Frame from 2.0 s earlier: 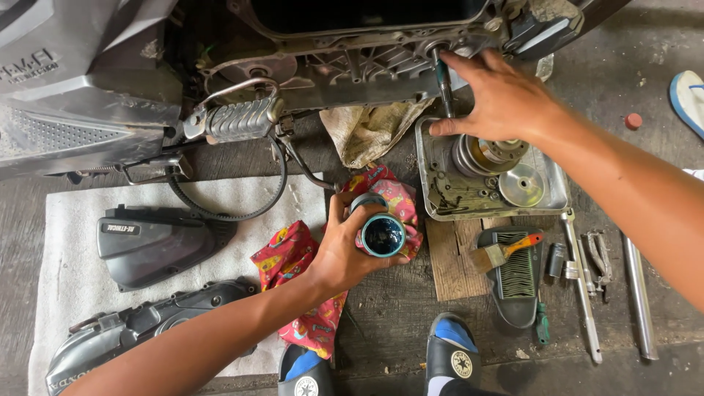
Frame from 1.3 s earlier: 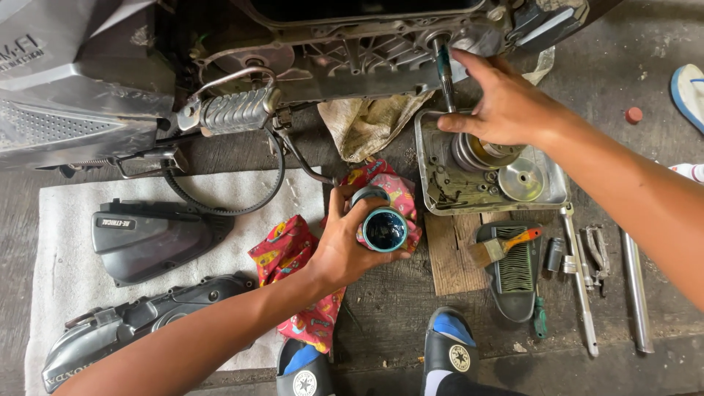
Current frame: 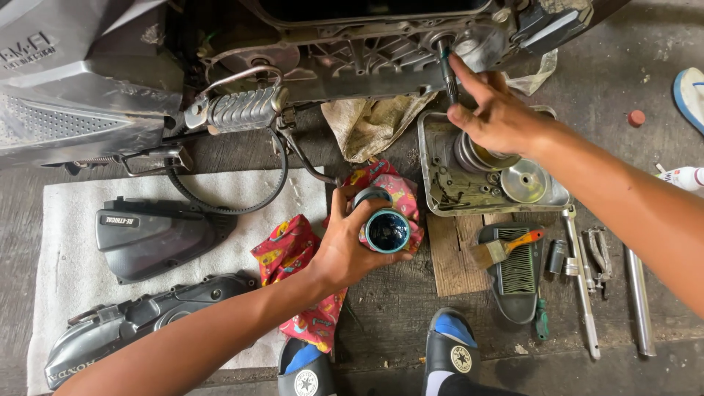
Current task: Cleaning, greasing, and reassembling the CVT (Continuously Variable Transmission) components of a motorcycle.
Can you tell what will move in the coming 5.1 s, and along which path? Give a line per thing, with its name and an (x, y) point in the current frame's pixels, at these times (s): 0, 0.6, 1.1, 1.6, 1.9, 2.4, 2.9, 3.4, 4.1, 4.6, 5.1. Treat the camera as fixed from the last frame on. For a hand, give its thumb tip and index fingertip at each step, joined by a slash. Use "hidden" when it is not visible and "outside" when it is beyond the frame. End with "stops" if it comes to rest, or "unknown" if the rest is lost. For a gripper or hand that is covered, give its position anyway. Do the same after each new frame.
small white grease jar: (387, 231) (388, 231) (387, 231) (389, 230) (388, 231) (388, 230) (375, 213) (353, 222) (347, 219) stops
round grey jar lid: (373, 197) (373, 196) (372, 198) (373, 197) (373, 198) (372, 197) (363, 192) (351, 192) (334, 191) stops
left hand: (406, 261)/(389, 205) (407, 258)/(391, 204) (404, 259)/(389, 205) (407, 259)/(390, 205) (406, 260)/(390, 206) (406, 260)/(389, 206) (383, 241)/(376, 197) (361, 246)/(348, 191) (340, 203)/(323, 184) stops
right hand: (453, 107)/(448, 58) (431, 118)/(457, 41) (418, 144)/(445, 82) (527, 37)/(443, 73) (518, 33)/(432, 83) (486, 90)/(453, 62) (490, 60)/(445, 41) (466, 80)/(438, 51) (539, 26)/(460, 42) (521, 33)/(440, 77) (478, 85)/(438, 74)

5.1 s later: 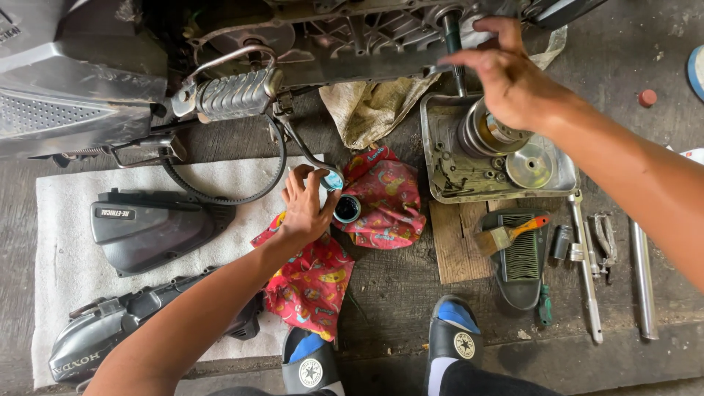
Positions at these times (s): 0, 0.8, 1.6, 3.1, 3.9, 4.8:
left hand: (338, 191)/(326, 170) (338, 191)/(325, 171) (331, 189)/(321, 171) (330, 191)/(322, 170) (328, 191)/(319, 170) (283, 256)/(284, 241)
right hand: (488, 65)/(443, 54) (509, 146)/(477, 81) (504, 134)/(471, 78) (449, 162)/(455, 93) (566, 94)/(452, 104) (555, 80)/(454, 99)

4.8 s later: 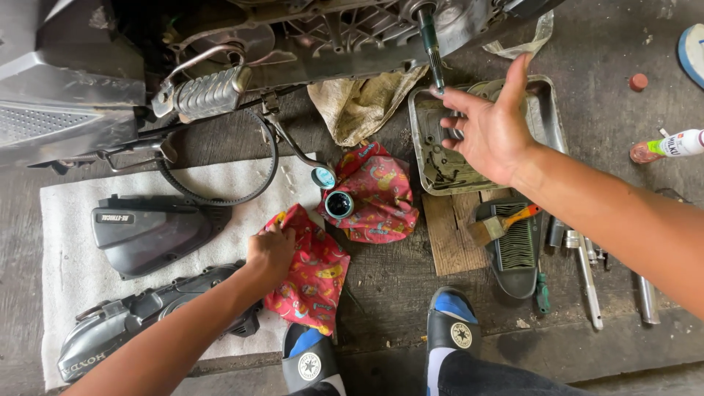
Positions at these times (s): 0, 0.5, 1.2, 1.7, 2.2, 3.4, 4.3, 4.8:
small white grease jar: (339, 205) (339, 205) (339, 205) (339, 205) (339, 205) (313, 190) (348, 205) (356, 189)
round grey jar lid: (323, 177) (323, 177) (323, 177) (323, 177) (323, 177) (317, 176) (374, 200) (377, 180)
red patterned rag: (307, 273) (413, 285) (396, 281) (379, 265) (328, 289) (267, 258) stops
left hand: (280, 253)/(281, 238) (361, 181)/(366, 175) (392, 199)/(399, 205) (341, 174)/(395, 179) (330, 256)/(331, 233) (330, 201)/(310, 175) (377, 243)/(359, 188) (373, 214)/(344, 171)
right hand: (526, 63)/(435, 89) (442, 304)/(442, 170) (393, 255)/(394, 248) (403, 298)/(392, 195) (371, 264)/(380, 254) (339, 186)/(335, 181) (391, 217)/(367, 184) (384, 204)/(371, 156)

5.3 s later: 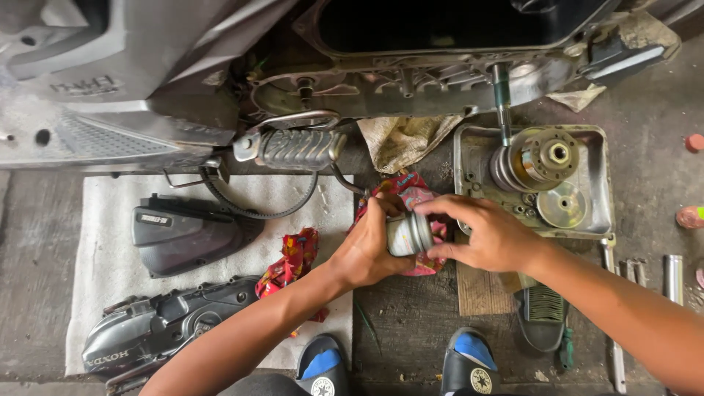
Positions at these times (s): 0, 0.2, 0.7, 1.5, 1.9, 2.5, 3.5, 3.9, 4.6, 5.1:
small white grease jar: (401, 235) (410, 237) (426, 260) (428, 236) (526, 274) (689, 282) (605, 261) stops
round grey jar lid: (421, 232) (430, 235) (440, 255) (441, 231) (559, 273) outside (622, 264) stops
metal clutch pulley assembly: (537, 158) (537, 158) (537, 158) (537, 158) (537, 158) (537, 158) (537, 158) (537, 158) (552, 161) (549, 161)
left hand: (413, 258)/(393, 216) (417, 254)/(401, 224) (432, 291)/(429, 231) (444, 258)/(414, 219) (523, 326)/(498, 236) (545, 315)/(540, 297) (526, 242)/(548, 259) (452, 214)/(464, 224) (449, 295)/(446, 290) (326, 232)/(327, 213)
right hand: (431, 255)/(418, 210) (428, 215)/(433, 227) (429, 287)/(422, 234) (433, 233)/(440, 212) (547, 296)/(554, 230) (702, 296)/outside (576, 271)/(589, 240) (544, 259)/(551, 262) (544, 185)/(580, 127) (545, 185)/(575, 128)

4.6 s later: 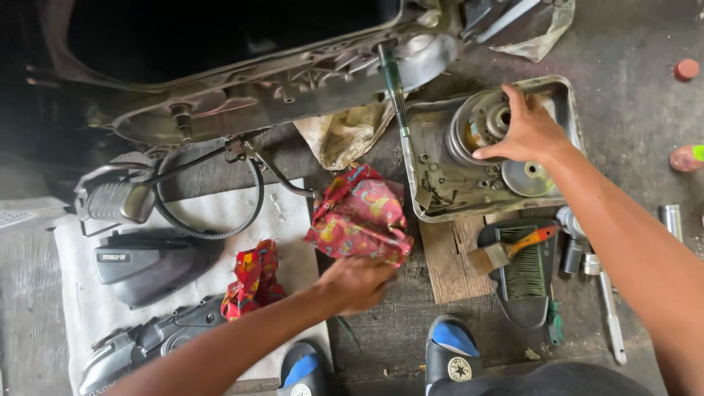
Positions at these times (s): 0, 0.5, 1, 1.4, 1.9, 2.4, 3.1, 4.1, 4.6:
metal clutch pulley assembly: (484, 128) (476, 130) (434, 189) (433, 218) (406, 238) (407, 265) (408, 288) (434, 278) (524, 328)
black drive belt with yellow label: (209, 192) (209, 192) (220, 197) (230, 187) (205, 230) (248, 281) (383, 324) (373, 314) (406, 307)
left hand: (389, 285)/(387, 280) (259, 242)/(258, 223) (165, 197)/(147, 194) (174, 182)/(162, 181) (151, 245)/(145, 242) (268, 359)/(276, 352) outside outside (300, 366)/(302, 364)
right hand: (474, 156)/(506, 86) (474, 157)/(498, 89) (452, 219)/(453, 149) (452, 246)/(445, 180) (427, 272)/(421, 199) (422, 304)/(427, 223) (403, 327)/(445, 252) (412, 305)/(463, 244) (467, 316)/(615, 348)

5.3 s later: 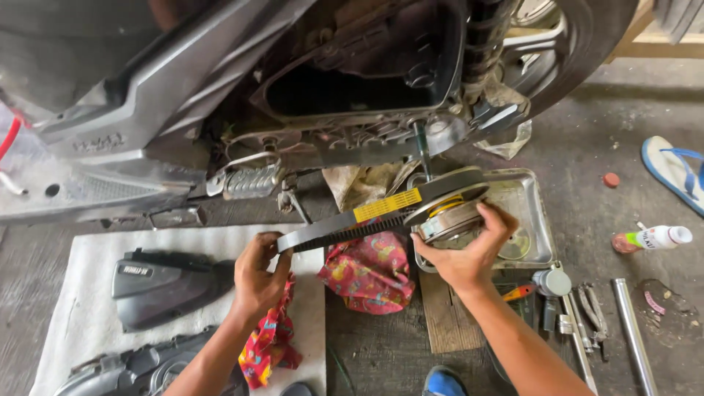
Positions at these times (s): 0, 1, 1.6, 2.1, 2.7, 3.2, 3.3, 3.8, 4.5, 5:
metal clutch pulley assembly: (449, 211) (432, 178) (429, 165) (429, 167) (422, 150) stops
black drive belt with yellow label: (376, 215) (366, 175) (369, 160) (387, 157) (373, 164) (378, 153) (380, 155) (376, 156) (361, 146) (360, 140)
left hand: (288, 250)/(283, 240) (281, 194)/(279, 212) (287, 179)/(291, 163) (328, 176)/(331, 155) (287, 193)/(287, 188) (298, 177)/(299, 191) (303, 181)/(299, 179) (287, 181)/(279, 189) (261, 165)/(259, 168) (265, 171)/(275, 170)
right hand: (416, 223)/(482, 203) (403, 189)/(463, 171) (392, 175)/(461, 160) (414, 165)/(461, 170) (401, 201)/(465, 161) (468, 151)/(472, 144) (462, 153)/(466, 147) (445, 175)/(459, 138) (291, 154)/(287, 164) (275, 149)/(284, 163)

